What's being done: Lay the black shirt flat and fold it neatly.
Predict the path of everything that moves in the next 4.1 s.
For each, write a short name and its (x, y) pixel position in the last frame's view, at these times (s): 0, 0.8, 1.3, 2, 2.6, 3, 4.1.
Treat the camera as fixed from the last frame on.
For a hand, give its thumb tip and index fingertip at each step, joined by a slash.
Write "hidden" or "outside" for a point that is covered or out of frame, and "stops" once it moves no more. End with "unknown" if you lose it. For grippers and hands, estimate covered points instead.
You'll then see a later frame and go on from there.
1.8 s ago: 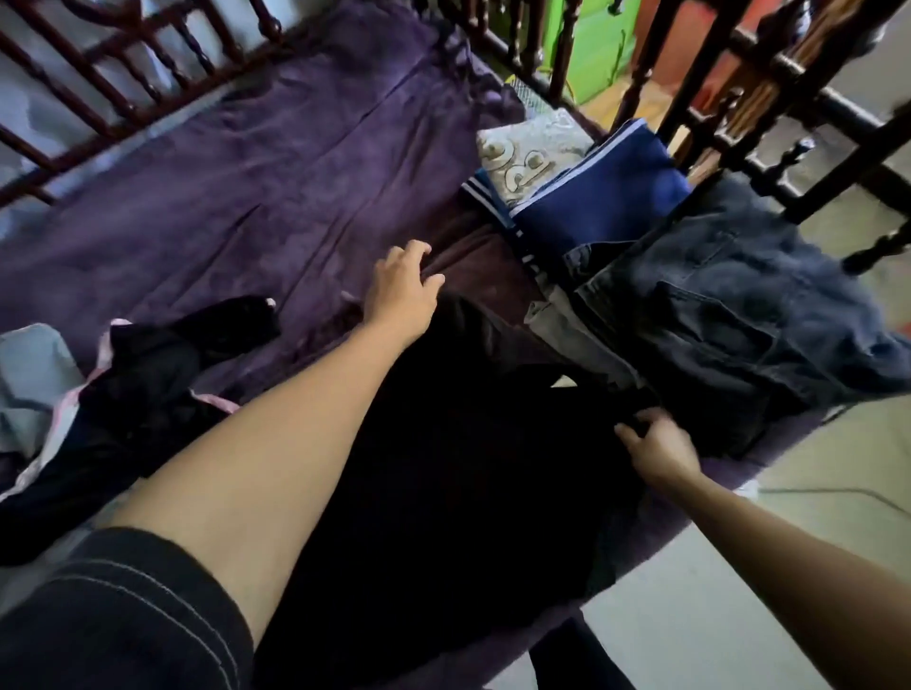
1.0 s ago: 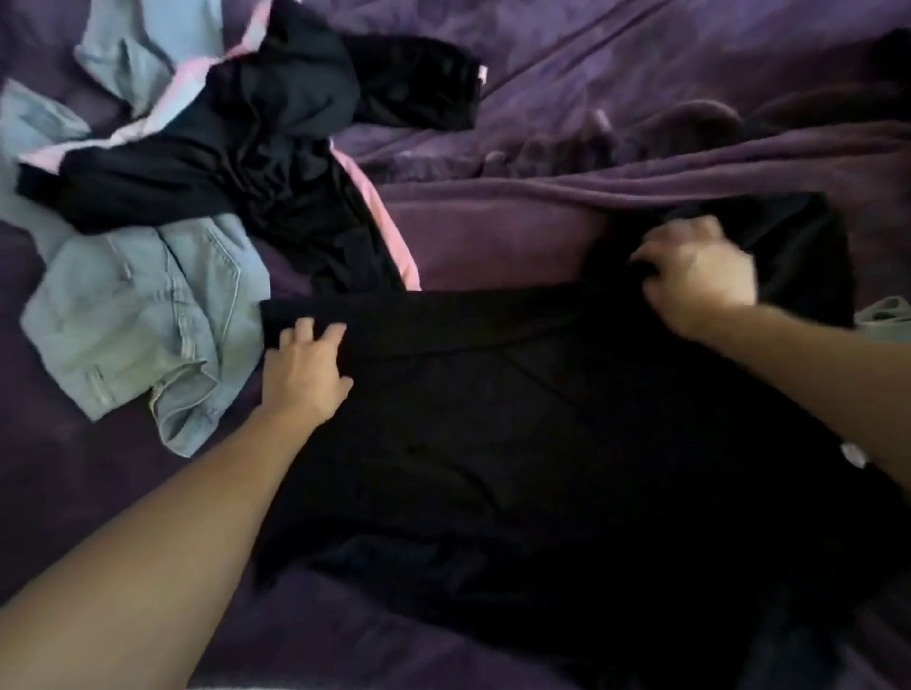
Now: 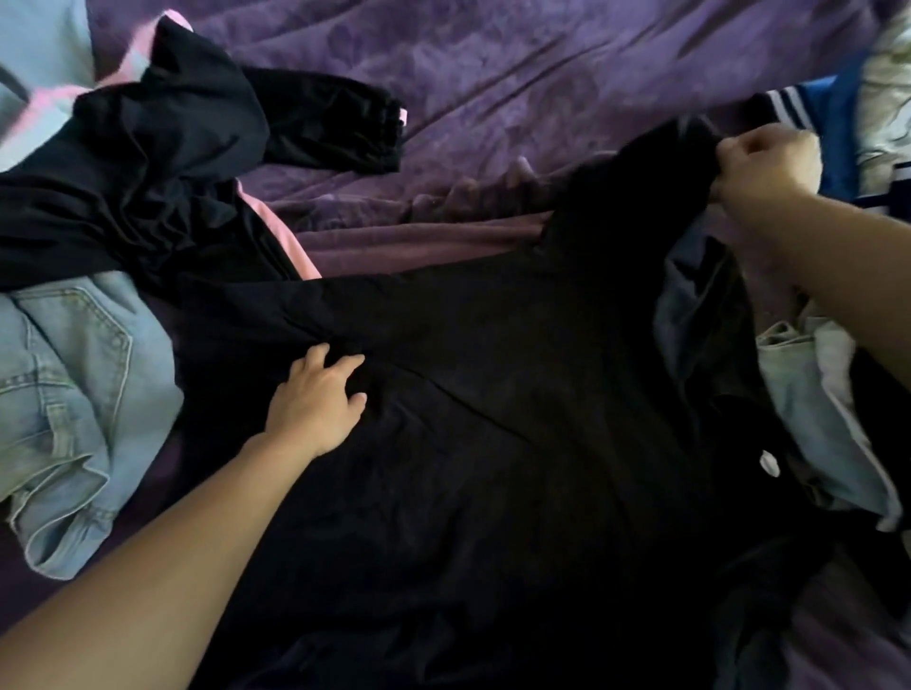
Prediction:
black shirt: (498, 441) (511, 446) (510, 464) (478, 450) (481, 465) (497, 513) (495, 365)
left hand: (364, 390)/(358, 350) (376, 317)/(368, 261) (368, 486)/(364, 477) outside/(346, 647) outside outside (327, 351)/(332, 326)
right hand: (728, 141)/(721, 158) (707, 150)/(722, 141) (709, 376)/(710, 355) (734, 548)/(722, 535) (735, 564)/(721, 534) outside (659, 189)/(706, 164)

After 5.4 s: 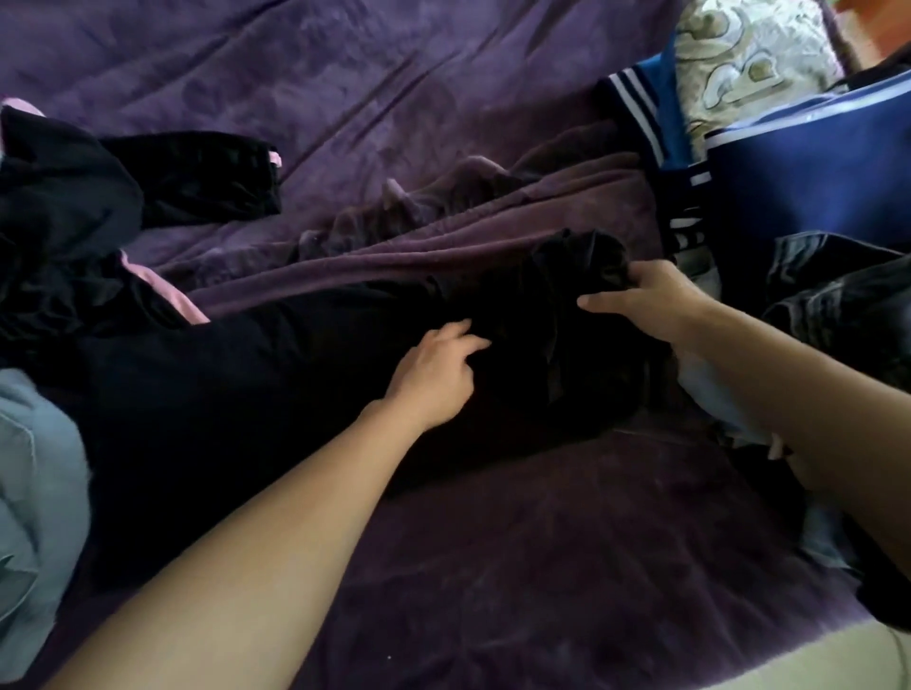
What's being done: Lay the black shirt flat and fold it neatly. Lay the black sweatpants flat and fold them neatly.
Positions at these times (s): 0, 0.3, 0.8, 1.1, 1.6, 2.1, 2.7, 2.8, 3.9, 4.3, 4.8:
black shirt: (356, 377) (238, 427) (188, 452) (185, 461) outside (27, 519) (34, 506) (4, 529) outside outside outside
left hand: (460, 360)/(486, 337) (224, 440)/(253, 418) (298, 472)/(298, 432) (267, 467)/(288, 438) outside (134, 395)/(124, 350) (162, 373)/(132, 363) (157, 384)/(122, 402) outside (858, 236)/(856, 169) (801, 329)/(783, 289)
right hand: (575, 305)/(587, 299) (387, 339)/(395, 329) (410, 349)/(437, 314) (383, 379)/(408, 359) (15, 510)/(46, 466) (236, 440)/(233, 377) (214, 458)/(228, 399) (216, 468)/(224, 412) outside outside (904, 241)/outside

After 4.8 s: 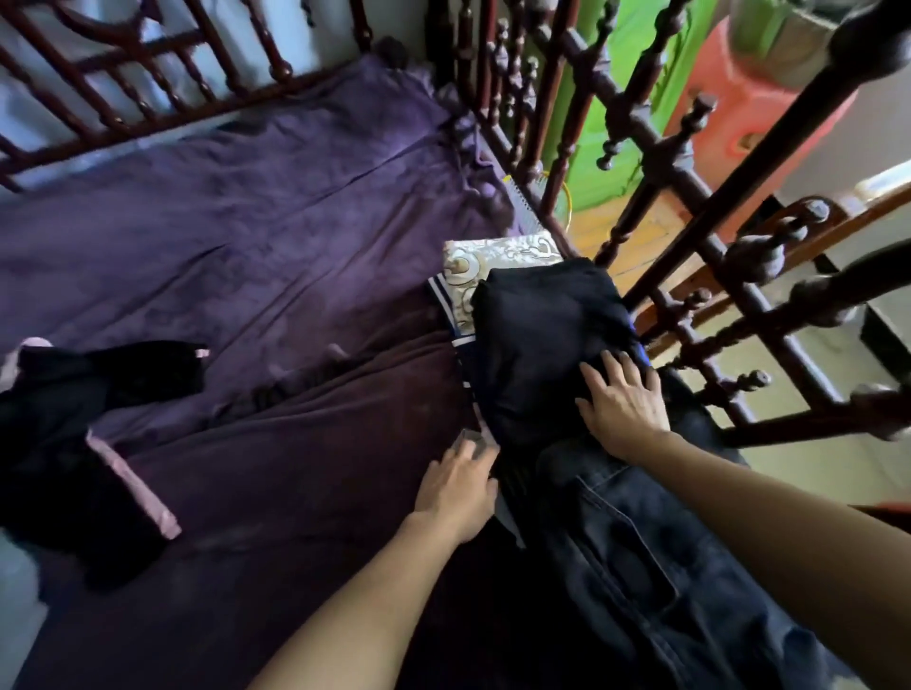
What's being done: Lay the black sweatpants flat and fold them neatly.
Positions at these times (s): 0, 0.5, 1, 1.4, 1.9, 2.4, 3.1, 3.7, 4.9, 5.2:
black sweatpants with pink and white stripes: (64, 441) (64, 441) (64, 441) (64, 441) (98, 403) outside outside outside outside outside
left hand: (493, 473)/(495, 441) outside outside outside outside outside unknown
right hand: (578, 401)/(585, 361) (273, 639)/(277, 605) outside outside outside outside unknown

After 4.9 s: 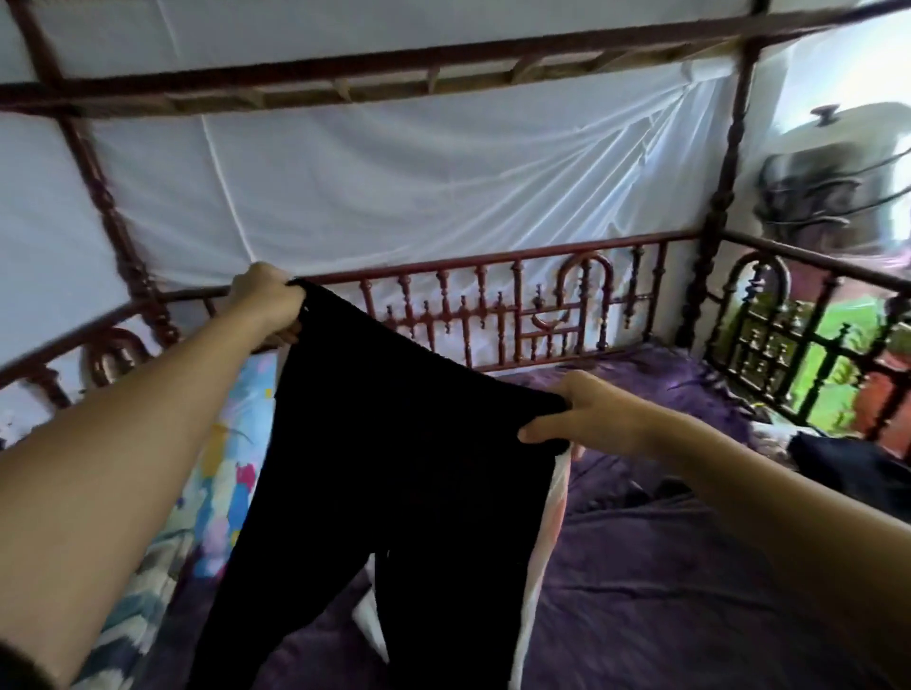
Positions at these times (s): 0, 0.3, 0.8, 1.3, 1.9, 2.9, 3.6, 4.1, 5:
black sweatpants with pink and white stripes: (399, 498) (558, 529) (695, 599) (668, 639) (634, 638) (600, 613) (621, 618) (634, 630) (603, 655)
left hand: (296, 293)/(299, 311) (504, 351)/(520, 352) (691, 464)/(706, 460) (702, 534)/(690, 522) (446, 609)/(427, 597) (380, 547)/(386, 531) (489, 645)/(480, 640) outside outside
right hand: (524, 438)/(546, 442) (708, 500)/(722, 493) (855, 603)/(870, 598) (878, 658)/(866, 638) (624, 572)/(616, 553) (588, 567)/(588, 549) outside/(586, 671) outside/(630, 686) outside

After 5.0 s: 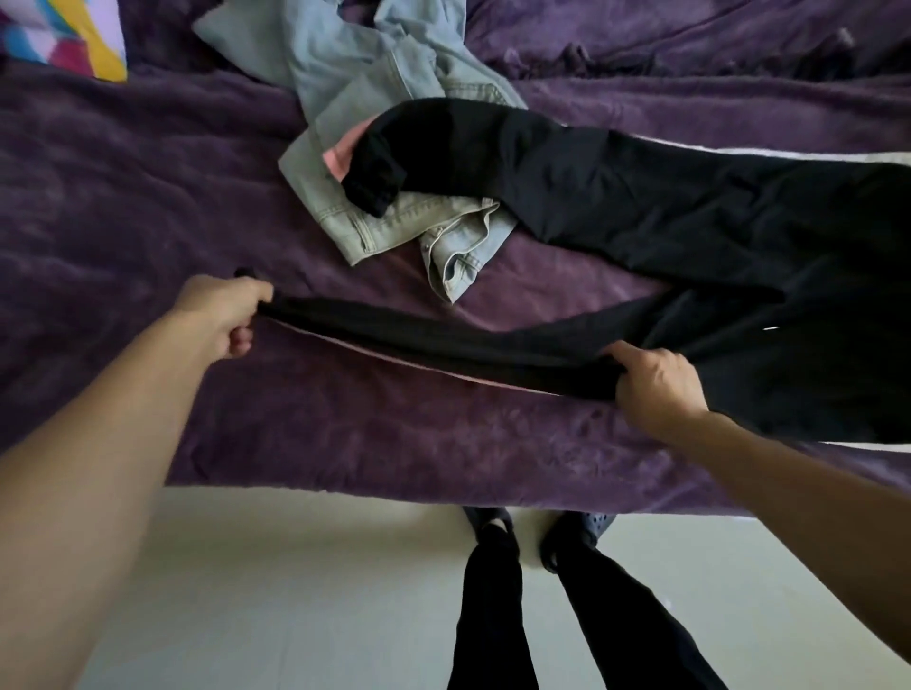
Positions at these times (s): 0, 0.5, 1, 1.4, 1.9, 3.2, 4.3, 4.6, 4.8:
black sweatpants with pink and white stripes: (662, 292) (709, 284) (756, 278) (771, 229) (720, 216) (605, 175) (735, 166) (760, 209) (743, 213)
left hand: (272, 290)/(261, 300) (612, 350)/(611, 352) (670, 398)/(666, 391) (670, 179)/(653, 167) (603, 297)/(591, 282) (367, 126)/(362, 139) (620, 66)/(601, 40) (659, 247)/(627, 216) (647, 246)/(615, 221)
right hand: (624, 382)/(601, 349) (835, 421)/(816, 398) outside outside outside (588, 183)/(593, 181) (666, 200)/(694, 174) (851, 214)/(868, 197) outside

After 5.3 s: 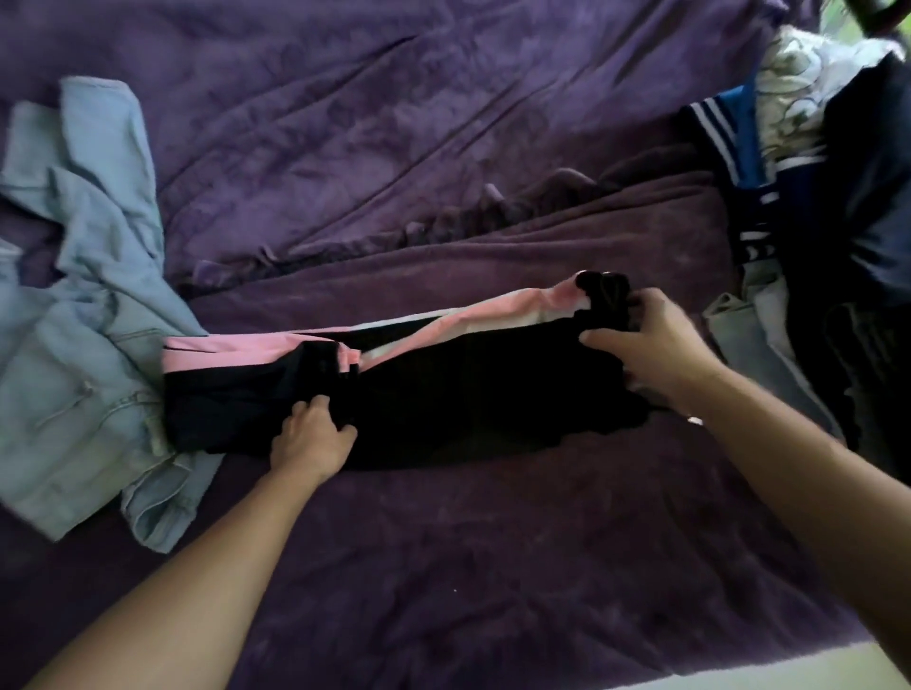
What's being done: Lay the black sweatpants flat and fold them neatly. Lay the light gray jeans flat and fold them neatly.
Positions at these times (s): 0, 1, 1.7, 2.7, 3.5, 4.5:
black sweatpants with pink and white stripes: (420, 391) (282, 407) (119, 433) (549, 591) outside outside
left hand: (351, 425)/(326, 402) (308, 415)/(320, 398) (156, 368)/(139, 355) (457, 381)/(441, 305) outside/(897, 133) outside
right hand: (579, 335)/(609, 315) (443, 362)/(457, 354) (320, 393)/(342, 365) (614, 438)/(671, 365) outside (524, 553)/(503, 495)

